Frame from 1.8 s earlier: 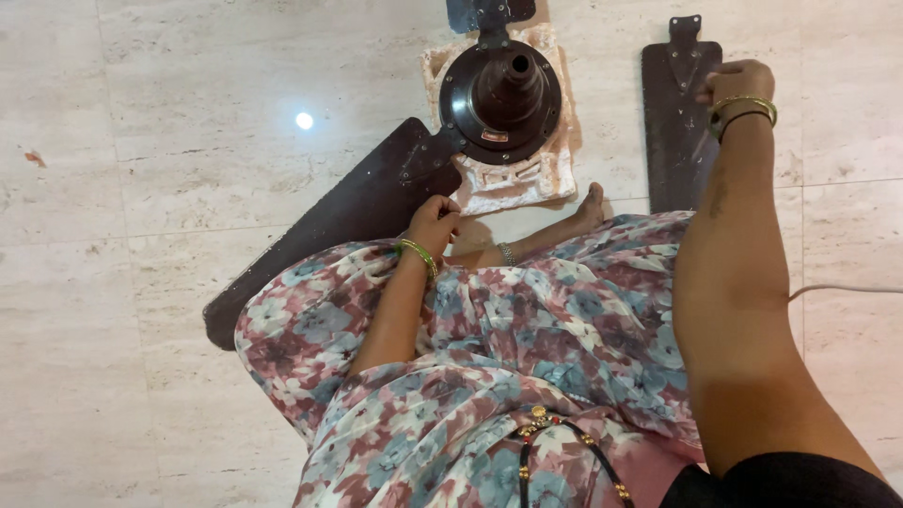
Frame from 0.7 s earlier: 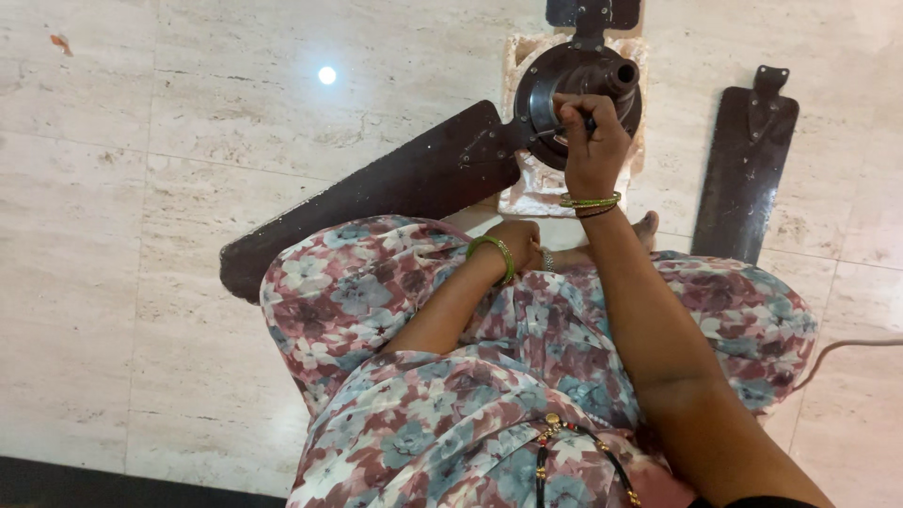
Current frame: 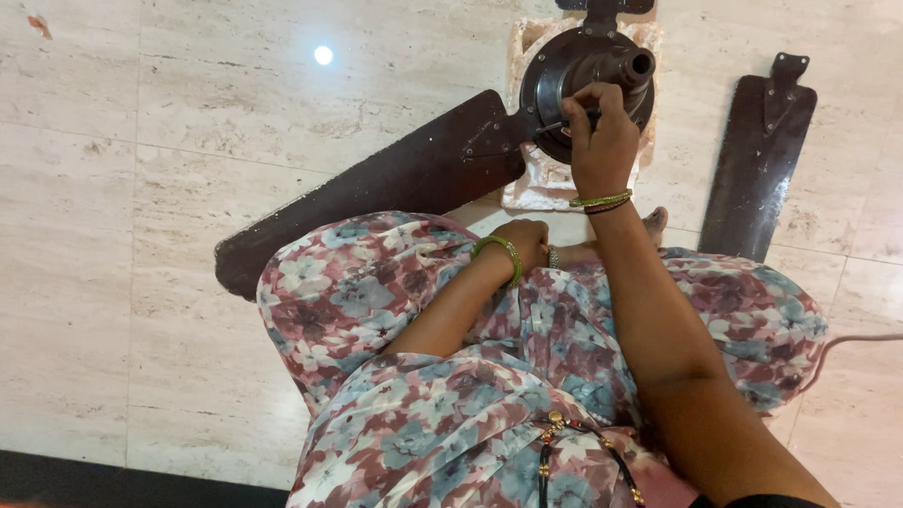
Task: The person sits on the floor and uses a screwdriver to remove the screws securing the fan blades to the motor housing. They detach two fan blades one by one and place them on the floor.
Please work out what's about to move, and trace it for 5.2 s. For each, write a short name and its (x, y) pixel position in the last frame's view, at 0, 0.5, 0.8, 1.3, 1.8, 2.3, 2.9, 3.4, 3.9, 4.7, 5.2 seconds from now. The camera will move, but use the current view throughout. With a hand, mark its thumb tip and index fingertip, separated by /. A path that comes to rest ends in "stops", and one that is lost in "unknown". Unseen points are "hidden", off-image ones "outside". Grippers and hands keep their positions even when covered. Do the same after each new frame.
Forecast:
small black screwdriver: (567, 121) (570, 116) (539, 129) (569, 119) (559, 123) (557, 124) (545, 129) (552, 131) (547, 140) (548, 145) (548, 149)
right hand: (569, 99)/(580, 95) (580, 85)/(606, 97) (536, 112)/(551, 115) (582, 92)/(594, 98) (559, 94)/(579, 110) (549, 94)/(598, 94) (548, 97)/(571, 105) (549, 113)/(594, 119) (550, 137)/(587, 130) (549, 148)/(538, 135) (546, 126)/(552, 108)

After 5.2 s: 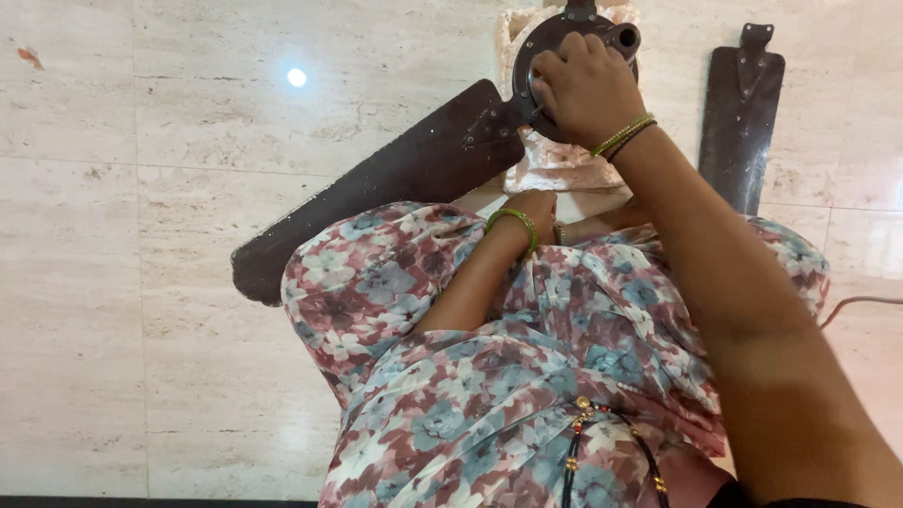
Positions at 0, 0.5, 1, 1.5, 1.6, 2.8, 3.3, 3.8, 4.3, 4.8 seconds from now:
small black screwdriver: (540, 109) (555, 102) (567, 103) (562, 107) (562, 107) (561, 109) (566, 115) (563, 111) stops
right hand: (536, 86)/(539, 68) (562, 104)/(564, 84) (582, 105)/(586, 80) (567, 114)/(571, 96) (572, 112)/(571, 97) (569, 113)/(568, 99) (565, 114)/(578, 111) (557, 118)/(569, 96) (580, 121)/(570, 100) (579, 111)/(584, 86)

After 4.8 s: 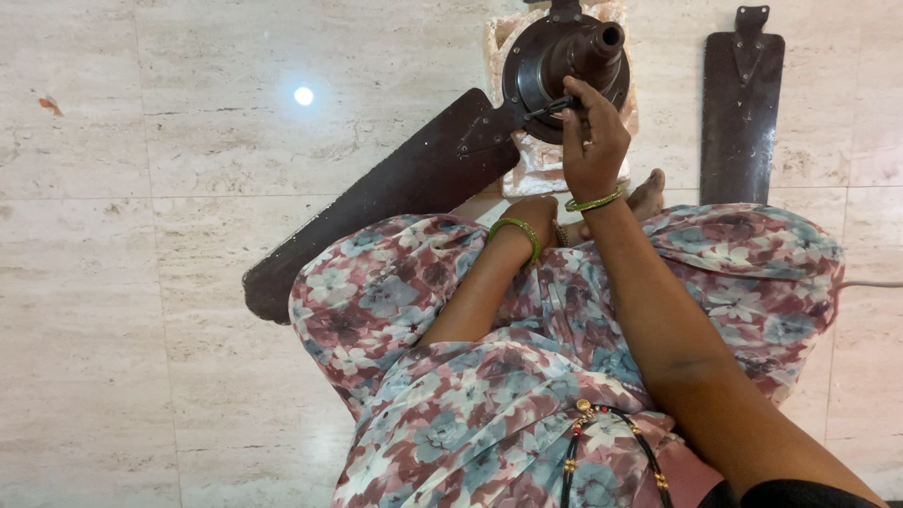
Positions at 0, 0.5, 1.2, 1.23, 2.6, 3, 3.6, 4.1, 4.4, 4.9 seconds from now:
right hand: (569, 110)/(572, 84) (568, 109)/(568, 86) (569, 110)/(564, 101) (569, 110)/(563, 102) (546, 116)/(559, 96) (566, 115)/(575, 87) (559, 108)/(568, 78) (567, 105)/(576, 74) (572, 103)/(580, 71) (580, 101)/(576, 72)

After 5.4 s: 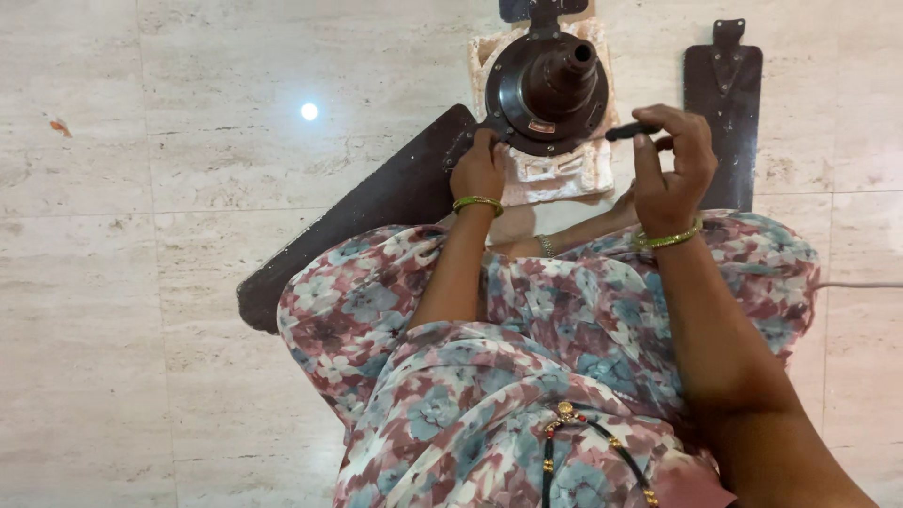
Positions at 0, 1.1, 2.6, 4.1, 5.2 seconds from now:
small black screwdriver: (624, 133) (567, 163) (557, 168) (551, 171) (560, 167)
dark brown fan blade: (367, 207) (367, 207) (367, 207) (411, 207) (410, 208)
left hand: (500, 146)/(492, 140) (493, 125)/(478, 131) (365, 135)/(369, 124) (404, 148)/(402, 142) (402, 149)/(400, 144)
right hand: (644, 136)/(645, 119) (579, 153)/(581, 132) (536, 176)/(542, 157) (531, 181)/(535, 155) (534, 171)/(547, 155)

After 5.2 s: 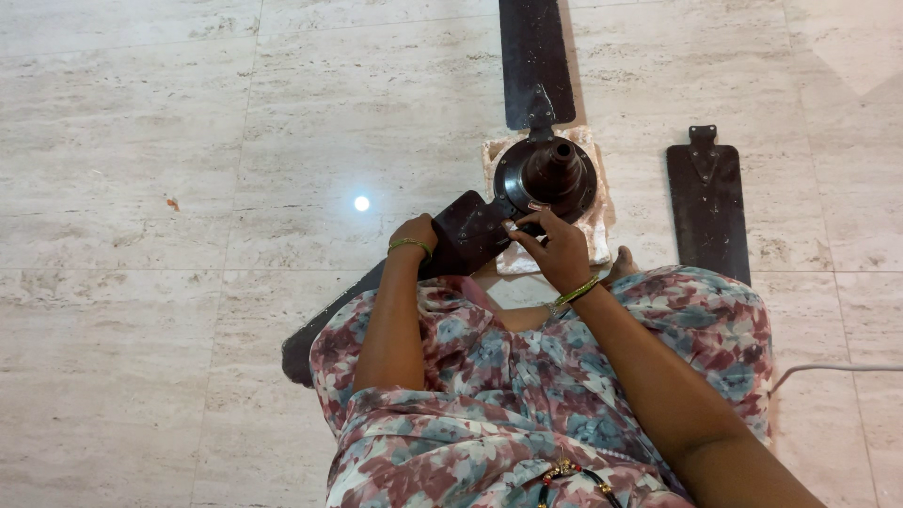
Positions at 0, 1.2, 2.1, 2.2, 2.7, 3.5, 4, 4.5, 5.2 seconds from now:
small black screwdriver: (533, 231) (509, 178) (516, 177) (516, 177) (507, 182) (512, 181) (512, 176) stops
right hand: (512, 234)/(523, 223) (504, 173)/(512, 161) (505, 174)/(521, 164) (506, 174)/(520, 164) (496, 181)/(509, 172) (507, 172)/(509, 153) (515, 172)/(511, 150) (504, 174)/(503, 153) (502, 172)/(503, 153)

